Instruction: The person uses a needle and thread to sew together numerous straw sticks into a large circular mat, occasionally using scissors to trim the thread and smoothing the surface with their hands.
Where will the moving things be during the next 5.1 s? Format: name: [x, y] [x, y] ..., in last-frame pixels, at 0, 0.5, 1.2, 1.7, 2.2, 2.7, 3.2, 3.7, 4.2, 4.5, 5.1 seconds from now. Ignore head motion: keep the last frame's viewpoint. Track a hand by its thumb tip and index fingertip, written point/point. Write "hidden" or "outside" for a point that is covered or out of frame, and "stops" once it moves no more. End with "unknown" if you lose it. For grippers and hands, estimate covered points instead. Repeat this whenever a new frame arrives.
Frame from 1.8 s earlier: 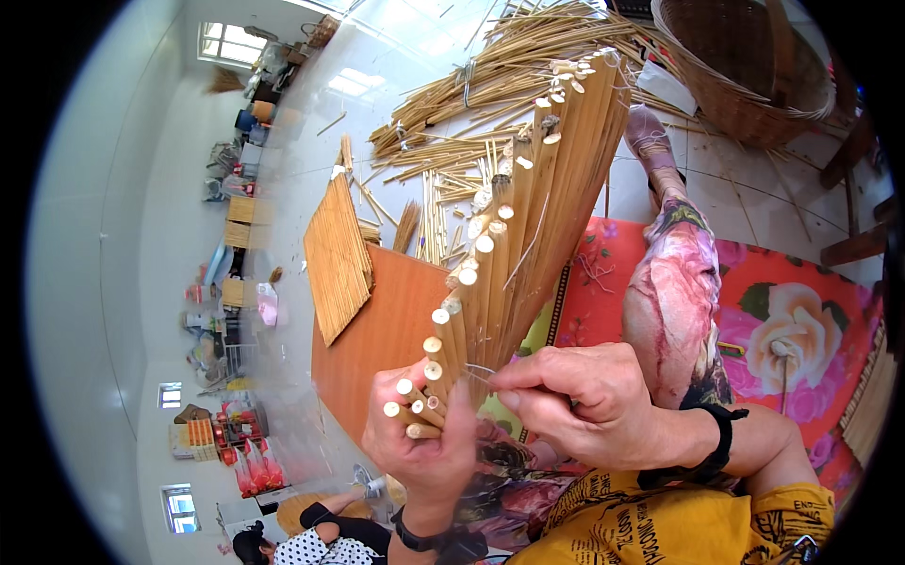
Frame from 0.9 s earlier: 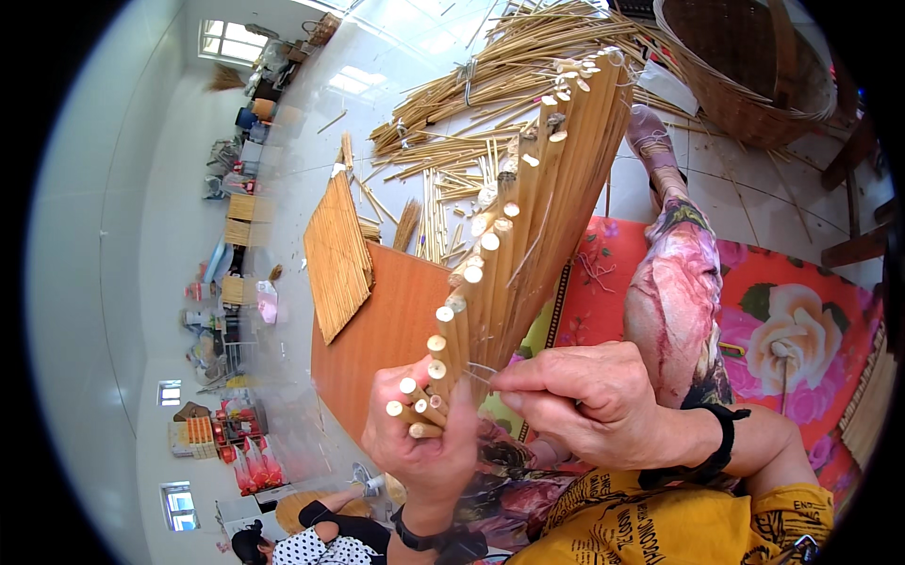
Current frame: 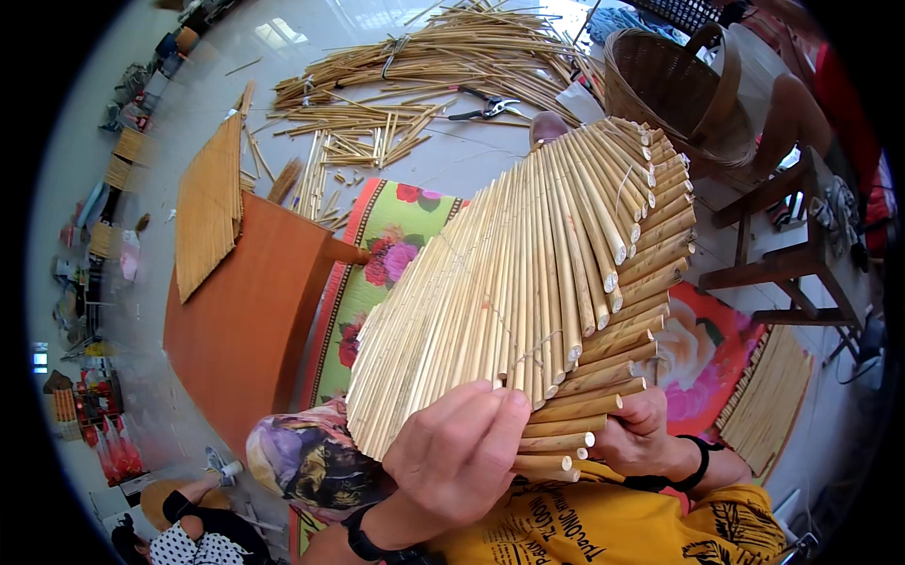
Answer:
large round straw stick mat: [516, 282] [514, 285] [498, 288] [505, 289] [506, 288] [504, 289] [500, 292] [499, 293] [498, 293] [493, 294] [488, 306]
left hand: [507, 425]/[519, 396] [529, 423]/[546, 403] [541, 422]/[554, 403] [544, 420]/[559, 404] [544, 420]/[562, 401] [550, 423]/[566, 404] [551, 424]/[562, 405] [545, 425]/[563, 405] [543, 424]/[563, 402] [540, 423]/[562, 402] [534, 424]/[555, 405]
right hand: [569, 420]/[563, 424] [600, 423]/[575, 421] [612, 419]/[584, 416] [606, 427]/[582, 416] [607, 421]/[586, 404] [606, 414]/[593, 404] [614, 412]/[602, 385] [609, 423]/[598, 388] [614, 416]/[598, 381] [594, 423]/[586, 393] [619, 404]/[601, 377]

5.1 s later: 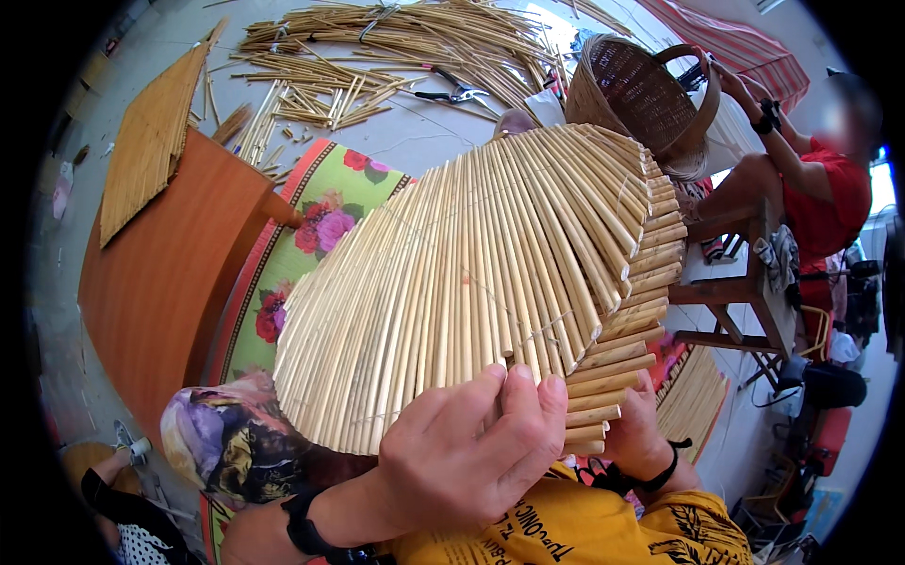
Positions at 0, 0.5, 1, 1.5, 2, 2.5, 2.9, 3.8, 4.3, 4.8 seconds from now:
large round straw stick mat: [477, 278] [468, 308] [454, 316] [448, 322] [452, 323] [440, 323] [437, 324] stops
needle with white thread: hidden [536, 385] [510, 403] [474, 373] [480, 174] [475, 381] [495, 399] [487, 398] stops
left hand: [517, 409]/[546, 388] [497, 435]/[524, 418] [485, 445]/[507, 424] [477, 450]/[501, 437] [481, 446]/[499, 434] [470, 444]/[491, 436] [468, 442]/[489, 434] [465, 446]/[485, 436] stops
right hand: [589, 393]/[572, 365] [569, 390]/[566, 370] [524, 399]/[535, 389] [479, 363]/[487, 371] [491, 199]/[487, 176] [510, 373]/[510, 357] [536, 412]/[531, 392] [519, 409]/[525, 392] [519, 409]/[523, 393] [516, 413]/[520, 399]

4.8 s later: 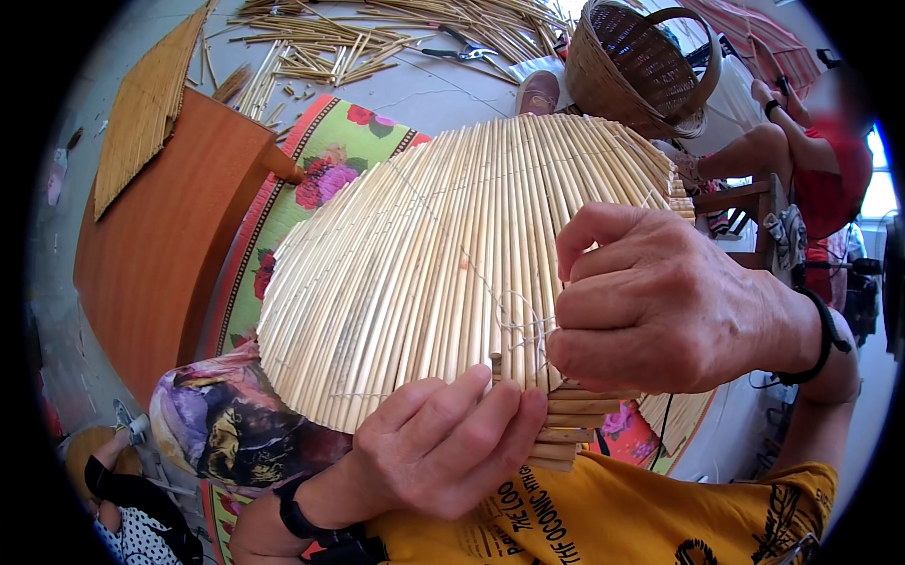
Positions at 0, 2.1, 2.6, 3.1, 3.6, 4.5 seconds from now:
large round straw stick mat: [467, 264] [503, 181] [427, 78] [393, 64] [374, 58] [378, 53]
needle with white thread: [542, 352] [605, 145] [529, 24] [514, 4] hidden hidden
left hand: [504, 414]/[528, 399] [531, 233]/[592, 163] [411, 110]/[423, 25] [379, 81]/[367, 20] [372, 69]/[361, 10] [382, 59]/[367, 9]
right hand: [579, 363]/[589, 341] [636, 125]/[617, 130] [540, 2]/[537, 17] outside/[528, 1] outside outside/[507, 10]

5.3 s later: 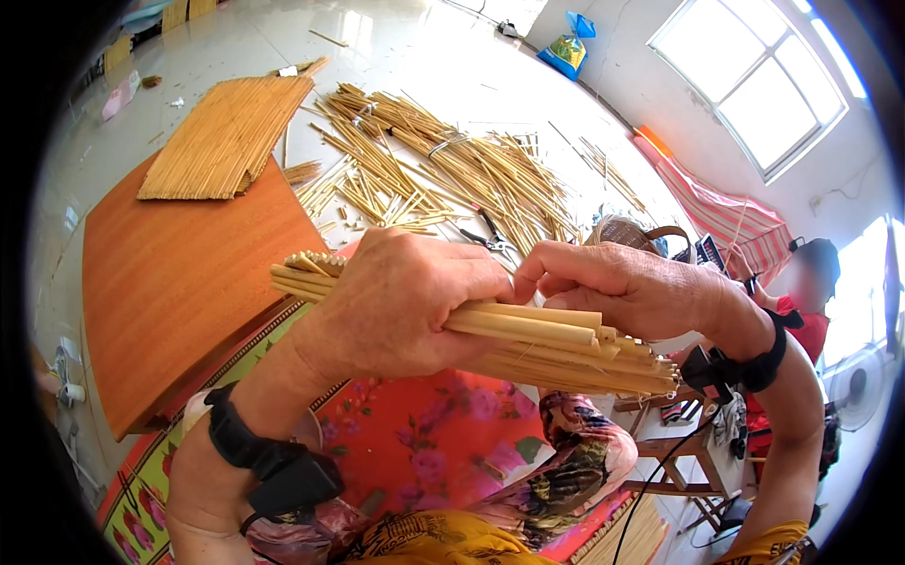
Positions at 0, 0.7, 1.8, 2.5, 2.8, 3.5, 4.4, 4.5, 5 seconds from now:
large round straw stick mat: [495, 339] [558, 362] [582, 441] [594, 431] [573, 431] [579, 423] [561, 303] stops
needle with white thread: hidden [594, 414] [579, 497] [599, 511] hidden hidden [536, 328] [530, 329] [526, 330]
left hand: [497, 340]/[495, 311] [535, 364]/[526, 346] [515, 490]/[565, 456] [530, 492]/[562, 457] [522, 500]/[562, 467] [543, 496]/[569, 464] [485, 332]/[483, 306] [480, 332]/[474, 311] [474, 340]/[468, 318]
right hand: [546, 314]/[536, 311] [611, 420]/[596, 405] [571, 508]/[585, 504] [637, 503]/[628, 492] [648, 461]/[637, 471] [595, 460]/[602, 459] [539, 364]/[537, 344] [531, 365]/[536, 342] [520, 375]/[540, 336]

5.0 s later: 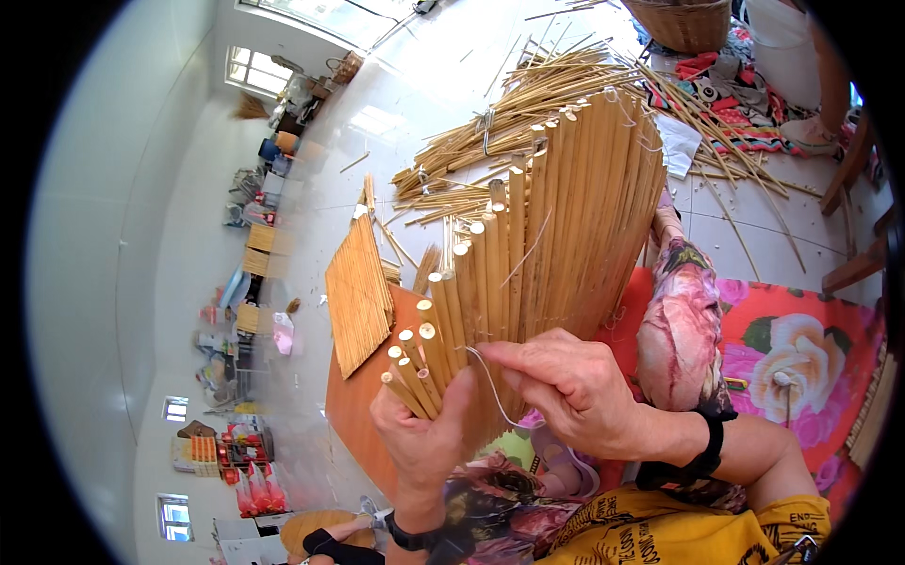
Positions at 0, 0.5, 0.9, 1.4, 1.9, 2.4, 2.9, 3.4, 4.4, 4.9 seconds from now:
large round straw stick mat: [549, 254] [553, 257] [580, 290] [649, 381] [641, 387] [641, 384] [643, 382] [640, 387] [633, 404] [634, 405]
needle with white thread: [474, 349] [479, 355] [548, 404] hidden hidden hidden hidden hidden [686, 449] [676, 439]
left hand: [462, 373]/[448, 360] [467, 376]/[449, 361] [524, 423]/[504, 393] [645, 516]/[649, 473] [651, 520]/[660, 487] [648, 524]/[668, 489] [654, 521]/[673, 488] [661, 521]/[675, 487] [660, 518]/[686, 482] [660, 517]/[689, 486]
right hand: [512, 379]/[488, 346] [516, 395]/[496, 354] [561, 429]/[551, 398] [706, 470]/[684, 466] [714, 477]/[702, 476] [721, 473]/[720, 467] [713, 478]/[714, 466] [719, 480]/[716, 456] [713, 431]/[734, 428] [684, 432]/[696, 416]

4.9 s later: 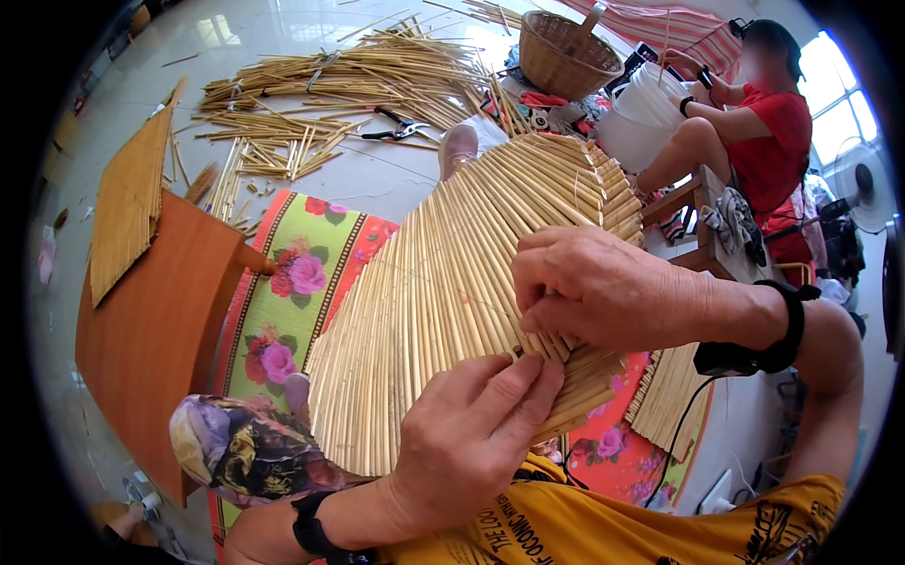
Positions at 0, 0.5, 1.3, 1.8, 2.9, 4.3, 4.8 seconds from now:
large round straw stick mat: [474, 297] [475, 296] [472, 295] [469, 300] [455, 310] stops
needle with white thread: [525, 328] [536, 333] [496, 225] [524, 155] [512, 350] stops
left hand: [513, 422]/[554, 366] [514, 420]/[556, 360] [515, 421]/[554, 365] [529, 418]/[547, 371] [489, 425]/[514, 413] [483, 420]/[517, 400] [488, 419]/[521, 399]
right hand: [536, 316]/[541, 306] [545, 331]/[555, 316] [497, 223]/[507, 241] [525, 150]/[535, 156] [551, 355]/[546, 336] [547, 346]/[552, 318] [554, 348]/[564, 318]

